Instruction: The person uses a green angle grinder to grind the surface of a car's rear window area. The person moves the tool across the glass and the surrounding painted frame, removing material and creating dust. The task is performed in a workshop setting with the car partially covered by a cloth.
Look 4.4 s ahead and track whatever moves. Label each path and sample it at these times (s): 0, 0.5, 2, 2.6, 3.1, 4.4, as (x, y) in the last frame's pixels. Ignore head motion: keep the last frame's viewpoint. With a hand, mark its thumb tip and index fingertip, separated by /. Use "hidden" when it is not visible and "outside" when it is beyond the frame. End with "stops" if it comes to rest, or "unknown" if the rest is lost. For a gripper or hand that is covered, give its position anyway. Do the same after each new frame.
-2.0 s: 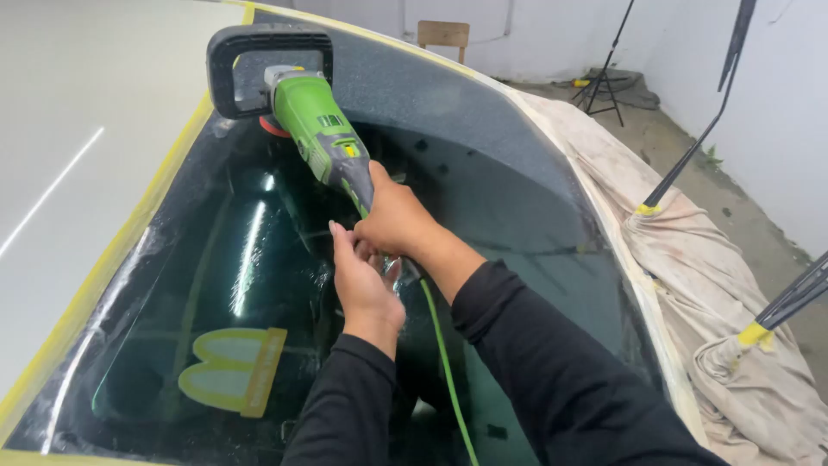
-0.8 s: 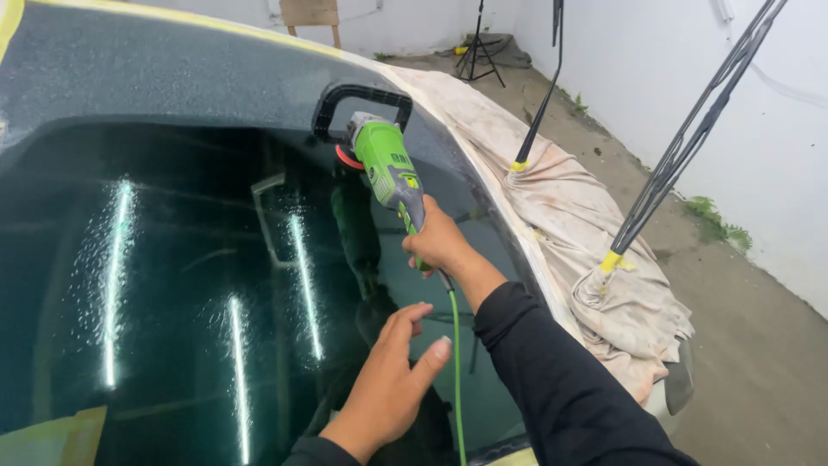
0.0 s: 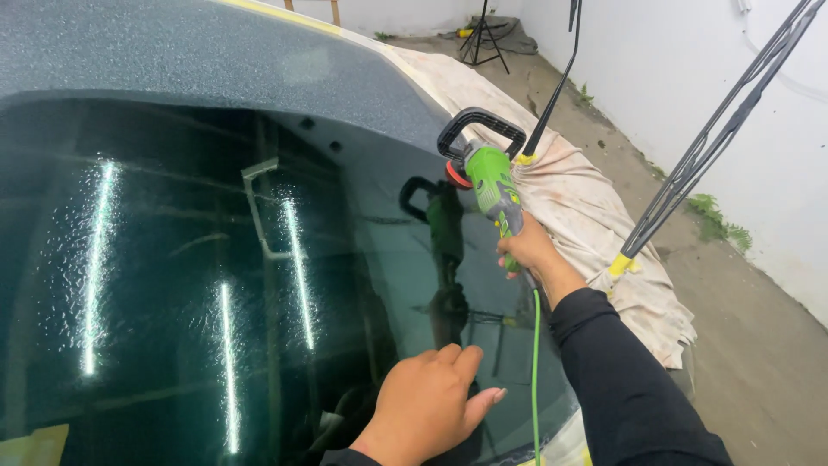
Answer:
green angle grinder with black loop handle: (492, 181) (512, 190) (272, 148) (64, 155) (193, 144) (507, 196)
left hand: (494, 393)/(468, 365) (495, 376)/(468, 348) (420, 314)/(404, 310) (312, 346)/(312, 334) (396, 343)/(394, 349) (514, 376)/(484, 364)
right hand: (502, 248)/(505, 219) (519, 252)/(524, 227) (351, 269)/(334, 204) (220, 302)/(201, 200) (294, 284)/(298, 239) (523, 267)/(524, 251)

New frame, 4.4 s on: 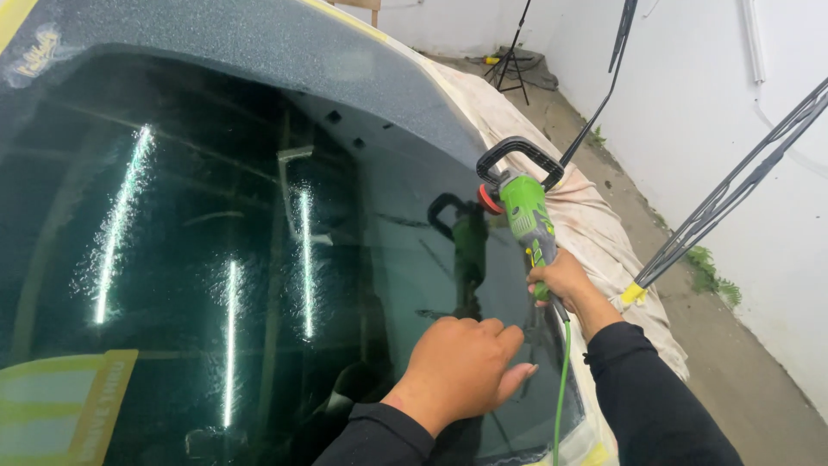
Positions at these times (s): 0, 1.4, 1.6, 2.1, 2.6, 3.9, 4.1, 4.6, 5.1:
green angle grinder with black loop handle: (525, 210) (342, 155) (256, 138) (178, 153) (348, 170) (512, 257) (485, 243) (341, 180) (148, 137)
left hand: (526, 364)/(499, 350) (377, 209)/(375, 226) (304, 198)/(307, 214) (219, 215)/(276, 215) (372, 230)/(377, 235) (533, 307)/(518, 307) (509, 296)/(496, 298) (380, 235)/(377, 237) (218, 198)/(231, 206)
right hand: (532, 278)/(534, 263) (388, 287)/(396, 249) (316, 298)/(331, 242) (259, 327)/(283, 244) (378, 310)/(405, 245) (515, 363)/(528, 333) (487, 362)/(513, 316) (355, 336)/(392, 258) (210, 327)/(234, 247)

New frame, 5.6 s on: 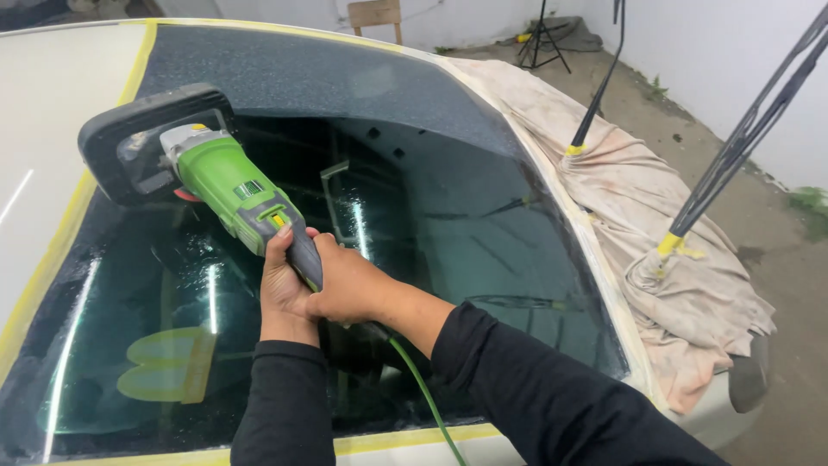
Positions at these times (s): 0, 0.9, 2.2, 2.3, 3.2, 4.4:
green angle grinder with black loop handle: (228, 188) (461, 193) (549, 247) (537, 241) (309, 202) (306, 207)
left hand: (285, 224)/(298, 229) (492, 239)/(487, 245) (574, 292)/(566, 297) (565, 289)/(557, 293) (347, 234)/(357, 246) (345, 242)/(364, 256)
right hand: (306, 309)/(318, 250) (479, 295)/(488, 268) (553, 346)/(564, 320) (541, 343)/(552, 318) (350, 329)/(373, 262) (357, 348)/(380, 275)

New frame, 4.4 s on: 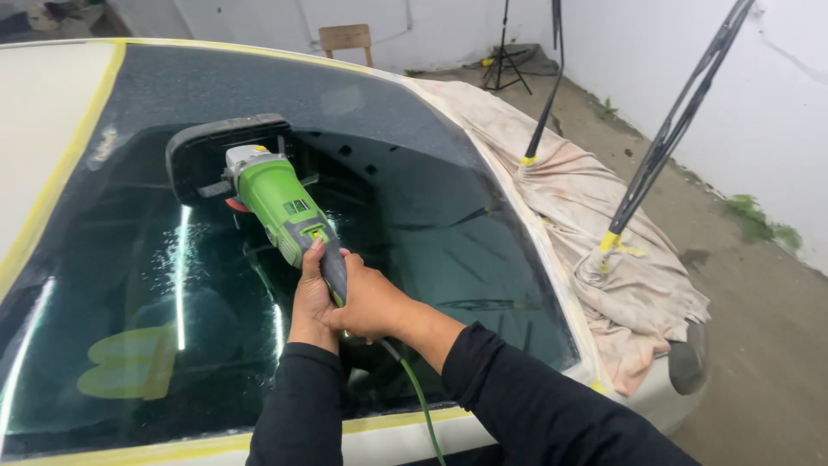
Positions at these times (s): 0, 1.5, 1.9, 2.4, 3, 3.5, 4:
green angle grinder with black loop handle: (278, 203) (508, 252) (445, 233) (303, 225) (134, 239) (232, 216) (394, 223)
left hand: (316, 237)/(335, 250) (534, 290)/(529, 302) (446, 262)/(472, 284) (298, 261)/(355, 269) (144, 278)/(224, 266) (233, 245)/(297, 250) (430, 262)/(423, 270)
right hand: (326, 328)/(348, 265) (520, 351)/(536, 316) (461, 346)/(485, 294) (345, 354)/(369, 282) (211, 368)/(236, 283) (275, 350)/(306, 277) (420, 341)/(441, 285)

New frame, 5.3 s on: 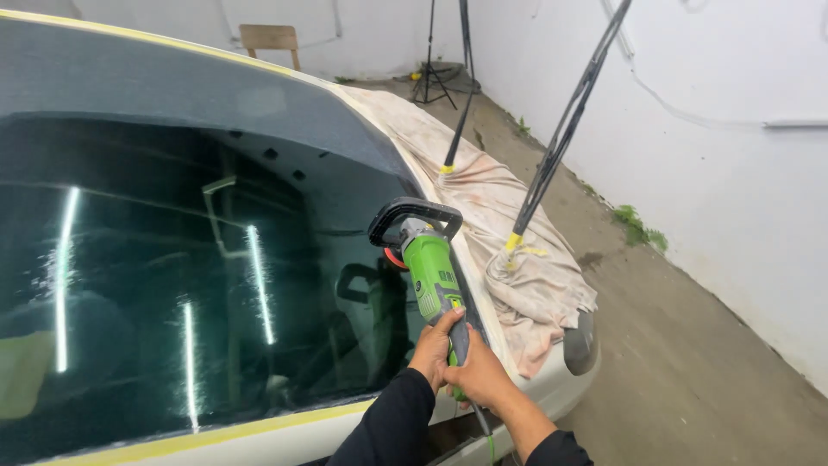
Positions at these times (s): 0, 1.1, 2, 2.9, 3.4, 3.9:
green angle grinder with black loop handle: (431, 269) (83, 244) (219, 228) (459, 269) (483, 291) (417, 278)
left hand: (455, 313)/(460, 318) (172, 277)/(187, 292) (275, 261)/(281, 274) (483, 303)/(473, 315) (501, 333)/(502, 343) (446, 322)/(451, 326)
right hand: (443, 372)/(462, 328) (161, 409)/(200, 308) (268, 363)/(294, 297) (463, 360)/(478, 335) (486, 392)/(495, 352) (436, 396)/(454, 341)

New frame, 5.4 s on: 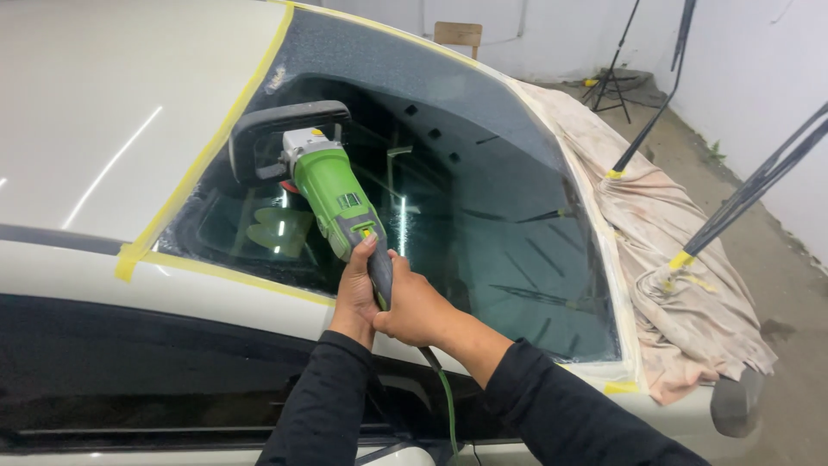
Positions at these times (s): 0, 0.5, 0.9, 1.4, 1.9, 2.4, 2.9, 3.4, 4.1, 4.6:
green angle grinder with black loop handle: (331, 194) (486, 226) (583, 280) (605, 326) (541, 292) (433, 253) (298, 224) (294, 219) (541, 277) (617, 347)
left hand: (373, 229)/(382, 246) (516, 270)/(505, 282) (601, 325)/(585, 335) (620, 385)/(620, 391) (564, 352)/(567, 355) (470, 310)/(474, 311) (350, 277)/(364, 276) (343, 263)/(361, 278) (563, 335)/(564, 339) (630, 408)/(628, 413)
right hand: (378, 326)/(394, 261) (498, 343)/(519, 295) (569, 375)/(592, 356) (594, 447)/(621, 402) (551, 427)/(567, 369) (473, 395)/(486, 331) (373, 363)/(379, 291) (359, 357)/(374, 299) (549, 405)/(563, 353) outside/(628, 427)

